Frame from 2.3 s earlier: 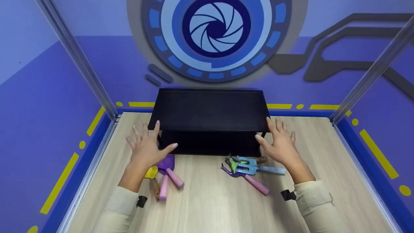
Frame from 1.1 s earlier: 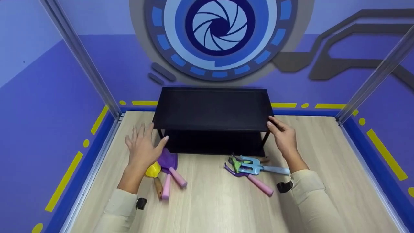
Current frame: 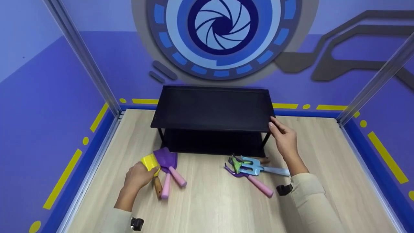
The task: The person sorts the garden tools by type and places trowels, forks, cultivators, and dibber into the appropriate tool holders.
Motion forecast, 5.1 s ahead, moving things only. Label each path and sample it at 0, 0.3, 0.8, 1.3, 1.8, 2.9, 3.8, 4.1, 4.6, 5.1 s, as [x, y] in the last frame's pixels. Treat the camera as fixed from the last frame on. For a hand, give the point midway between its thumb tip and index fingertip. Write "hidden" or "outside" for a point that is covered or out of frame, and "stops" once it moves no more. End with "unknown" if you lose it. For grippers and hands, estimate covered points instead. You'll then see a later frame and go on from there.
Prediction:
yellow trowel with wooden handle: [155, 174] [155, 176] [153, 175] [153, 171] [153, 168] [145, 162] [142, 153] [142, 151] [141, 146] [141, 141]
left hand: [155, 172] [159, 181] [159, 181] [160, 179] [160, 176] [152, 170] [149, 160] [149, 158] [148, 153] [148, 148]

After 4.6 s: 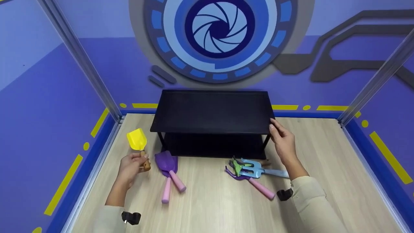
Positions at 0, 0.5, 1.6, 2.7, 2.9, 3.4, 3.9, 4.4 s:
yellow trowel with wooden handle: [141, 151] [140, 145] [143, 132] [160, 115] [165, 114] [175, 113] [181, 112] [182, 111]
left hand: [148, 157] [148, 152] [151, 139] [167, 123] [172, 121] [181, 119] [185, 119] [187, 117]

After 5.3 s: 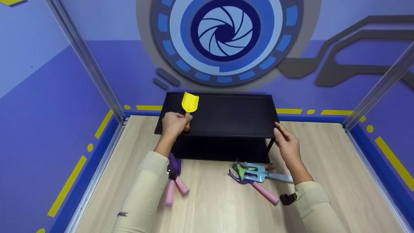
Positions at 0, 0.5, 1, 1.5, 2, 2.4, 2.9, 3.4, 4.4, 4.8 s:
left hand: [192, 121] [193, 121] [193, 120] [192, 119] [191, 119] [187, 116] [183, 116] [171, 122] [166, 151] [168, 159]

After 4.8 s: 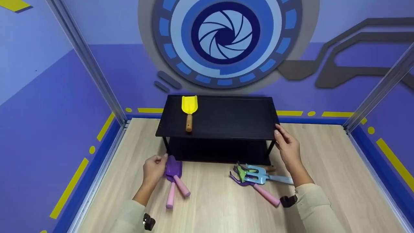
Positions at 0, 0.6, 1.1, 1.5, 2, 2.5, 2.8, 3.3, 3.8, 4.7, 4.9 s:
purple trowel with pink handle: [175, 177] [175, 177] [175, 177] [176, 177] [175, 178] [173, 178] [172, 178] [169, 174] [166, 172] [157, 164] [156, 163]
left hand: [169, 161] [175, 173] [176, 174] [177, 176] [177, 181] [176, 180] [175, 179] [176, 178] [171, 179] [165, 170] [164, 168]

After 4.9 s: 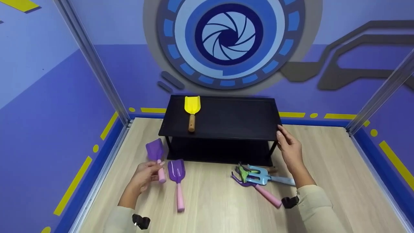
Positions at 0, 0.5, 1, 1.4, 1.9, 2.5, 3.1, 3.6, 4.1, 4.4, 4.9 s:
purple trowel with pink handle: [158, 161] [153, 157] [152, 153] [152, 150] [151, 147] [151, 142] [152, 140] [151, 140] [156, 136] [160, 133] [169, 131]
left hand: [166, 167] [161, 163] [159, 158] [160, 156] [160, 152] [159, 147] [159, 145] [159, 145] [163, 141] [168, 138] [176, 136]

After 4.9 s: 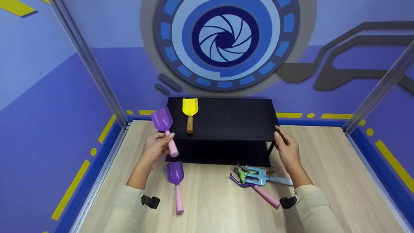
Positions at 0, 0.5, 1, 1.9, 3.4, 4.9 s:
purple trowel with pink handle: [167, 133] [179, 131] [186, 127] [191, 126] [214, 122] [222, 120]
left hand: [174, 138] [186, 138] [193, 135] [198, 132] [222, 130] [227, 126]

